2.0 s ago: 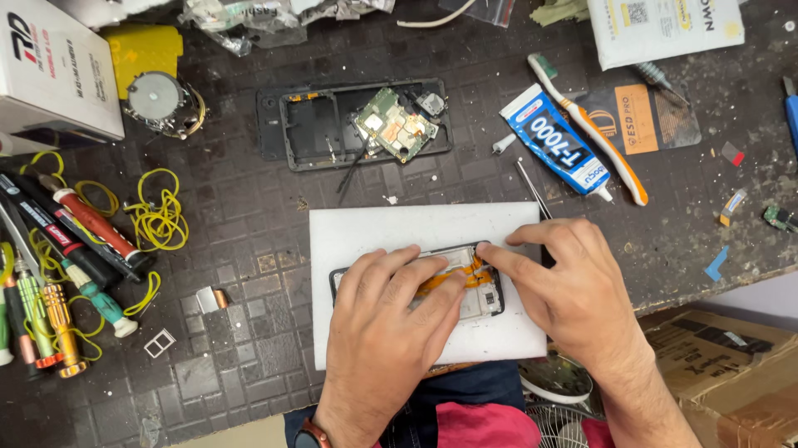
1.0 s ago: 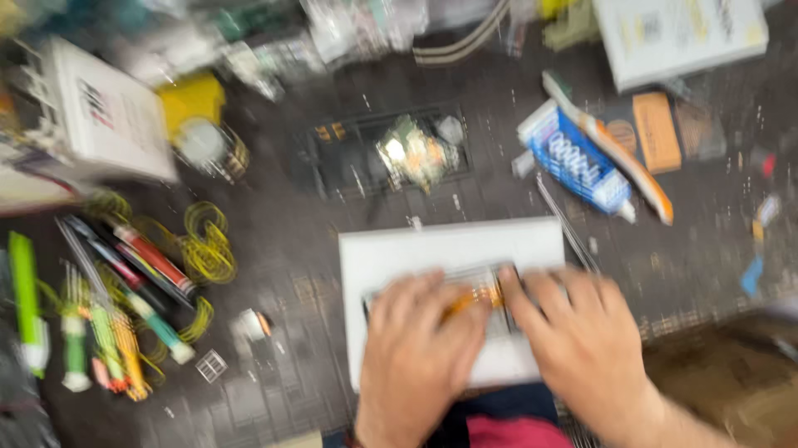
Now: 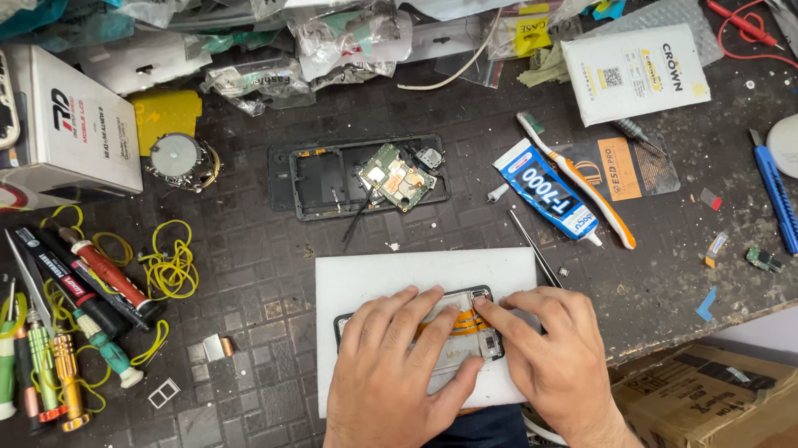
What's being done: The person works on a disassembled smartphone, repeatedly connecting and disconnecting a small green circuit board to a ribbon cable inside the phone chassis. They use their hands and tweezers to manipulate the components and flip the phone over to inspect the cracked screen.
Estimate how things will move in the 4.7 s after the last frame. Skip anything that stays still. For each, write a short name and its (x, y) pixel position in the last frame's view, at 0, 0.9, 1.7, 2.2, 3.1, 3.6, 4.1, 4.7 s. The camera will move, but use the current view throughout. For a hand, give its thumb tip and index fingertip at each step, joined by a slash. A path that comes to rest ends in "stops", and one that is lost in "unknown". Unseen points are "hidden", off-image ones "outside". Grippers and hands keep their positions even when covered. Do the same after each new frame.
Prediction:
metal tweezers: (535, 250) (535, 250) (535, 250) (535, 250) (543, 259) (597, 281) (584, 304) (578, 311)
left hand: (475, 362)/(449, 309) (477, 361)/(451, 311) (483, 361)/(450, 299) (487, 361)/(451, 299) (486, 365)/(454, 299) (483, 374)/(451, 302) (484, 372)/(475, 314) (485, 366)/(457, 305)
right hand: (506, 330)/(484, 301) (524, 324)/(497, 293) (525, 311)/(513, 296) (523, 315)/(495, 285) (551, 290)/(560, 257) (589, 297)/(592, 288) (538, 301)/(554, 293) (532, 304)/(551, 299)

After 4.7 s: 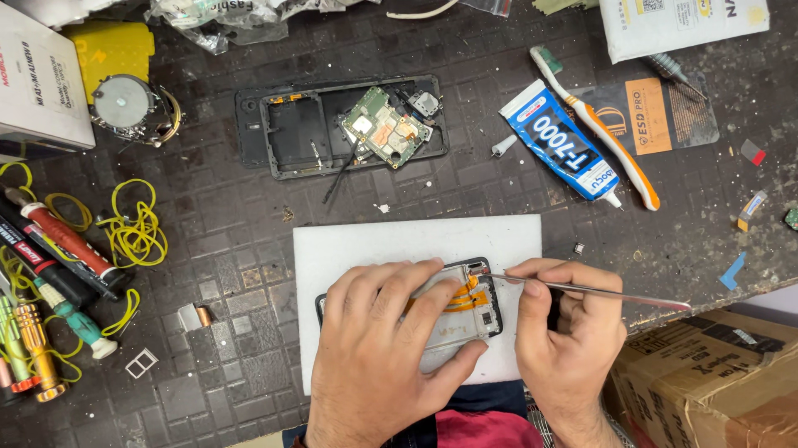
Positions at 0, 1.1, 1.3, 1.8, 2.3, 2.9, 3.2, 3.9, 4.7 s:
metal tweezers: (586, 290) (510, 308) (497, 311) (496, 312) (483, 322) (483, 326) (486, 333) (489, 321) (575, 250)
left hand: (478, 347)/(448, 282) (448, 311)/(441, 294) (444, 325)/(441, 296) (447, 327)/(442, 298) (445, 325)/(445, 295) (447, 323)/(447, 294) (448, 317)/(447, 297) (446, 328)/(449, 299) (483, 347)/(440, 255)
right hand: (534, 278)/(556, 274) (521, 313)/(508, 286) (507, 312)/(482, 272) (508, 311)/(482, 269) (498, 317)/(477, 266) (501, 320)/(484, 268) (512, 326)/(493, 272) (504, 320)/(480, 266) (576, 277)/(592, 248)

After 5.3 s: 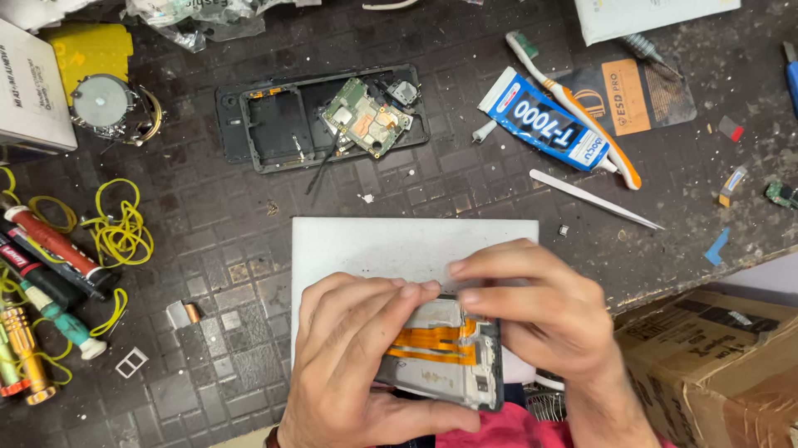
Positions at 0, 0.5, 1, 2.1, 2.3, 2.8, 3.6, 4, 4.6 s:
phone chassis with orange ribbon cable: (411, 347) (461, 327) (452, 337) (447, 338) (447, 340) (447, 336) (443, 340) (442, 341) (441, 346)
left hand: (483, 422)/(408, 282) (467, 401)/(385, 402) (456, 387)/(398, 369) (476, 423)/(447, 432) (472, 421)/(442, 422) (452, 407)/(437, 423) (446, 409)/(425, 416) (449, 406)/(430, 413) (467, 441)/(445, 444)
right hand: (480, 309)/(475, 292) (531, 342)/(538, 315) (537, 402)/(525, 368) (507, 406)/(519, 376) (510, 407)/(523, 379) (497, 397)/(514, 384) (517, 406)/(516, 388) (512, 409)/(511, 389) (511, 434)/(510, 403)

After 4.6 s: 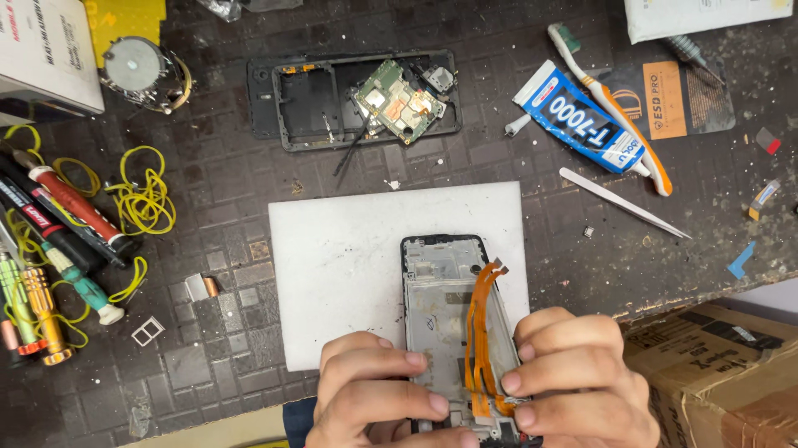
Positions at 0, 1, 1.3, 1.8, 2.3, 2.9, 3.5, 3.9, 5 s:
phone chassis with orange ribbon cable: (459, 342) (444, 279) (442, 275) (437, 273) (434, 266) (443, 272) (446, 285) (453, 286) (544, 261)
white foam pad: (400, 276) (440, 246) (441, 248) (434, 252) (435, 244) (438, 240) (431, 245) stops
left hand: (479, 439)/(459, 439) (405, 349)/(344, 294) (418, 357)/(334, 275) (422, 365)/(325, 263) (408, 354)/(328, 242) (412, 351)/(361, 250) (425, 359)/(383, 268) (422, 357)/(394, 266) (398, 337)/(353, 295)
right hand: (529, 435)/(529, 404) (406, 369)/(395, 356) (425, 384)/(412, 370) (507, 279)/(536, 225) (504, 306)/(539, 247) (529, 280)/(548, 243) (533, 285)/(545, 239) (534, 291)/(549, 243) (591, 285)/(584, 234)

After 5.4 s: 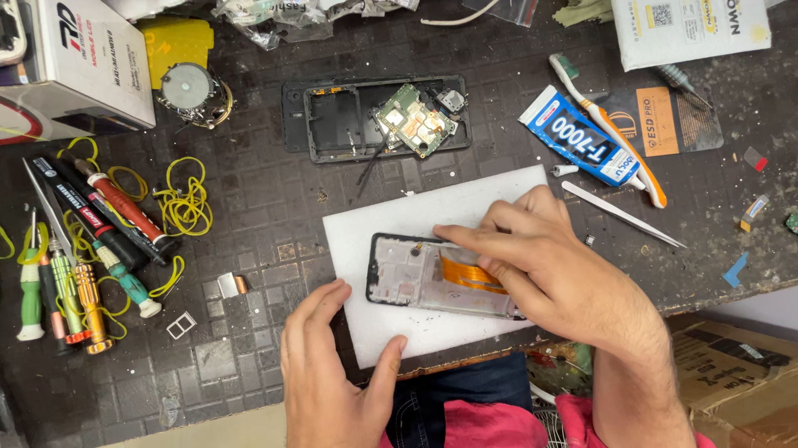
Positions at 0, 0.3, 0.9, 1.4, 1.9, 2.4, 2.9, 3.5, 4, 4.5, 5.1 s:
phone chassis with orange ribbon cable: (449, 277) (458, 286) stops
small green circuit board: (792, 223) (792, 223) (792, 223) (792, 223) (792, 223) (792, 223) outside (626, 304) (567, 287) (566, 279) (552, 271)
left hand: (399, 339)/(340, 285) (407, 343)/(323, 260) (407, 342)/(360, 253) (407, 342)/(361, 265) (405, 341)/(363, 273) (402, 345)/(367, 298) (392, 343)/(366, 315) (461, 338)/(454, 296) (513, 291)/(515, 241) (501, 280)/(496, 263) (498, 284)/(491, 275)
right hand: (488, 260)/(442, 233) (479, 248)/(441, 222) (626, 249)/(629, 242) (600, 258)/(603, 258) outside/(743, 321) (762, 307)/(715, 322) outside (629, 313)/(658, 299) (570, 307)/(598, 279) (569, 300)/(589, 286) (555, 299)/(574, 279)

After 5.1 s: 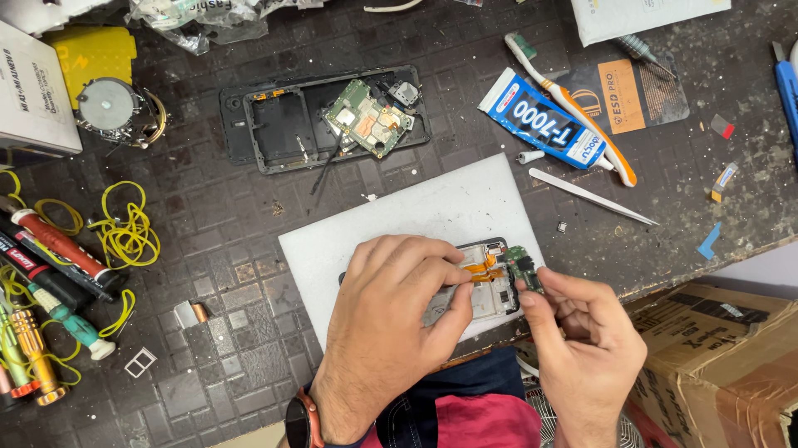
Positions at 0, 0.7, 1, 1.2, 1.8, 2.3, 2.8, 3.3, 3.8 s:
small green circuit board: (521, 269) (511, 267) (514, 263) (511, 261) (509, 258) (498, 258) stops
left hand: (465, 292)/(457, 284) (467, 293)/(459, 283) (465, 293)/(457, 285) (466, 295)/(458, 287) (466, 295)/(457, 284) (466, 304)/(484, 273) (470, 307)/(484, 259) (471, 307)/(484, 257) (488, 291)/(470, 282)
right hand: (528, 294)/(546, 272) (505, 294)/(525, 275) (509, 290)/(529, 271) (509, 289)/(529, 269) (513, 287)/(534, 260) (505, 287)/(517, 265) stops

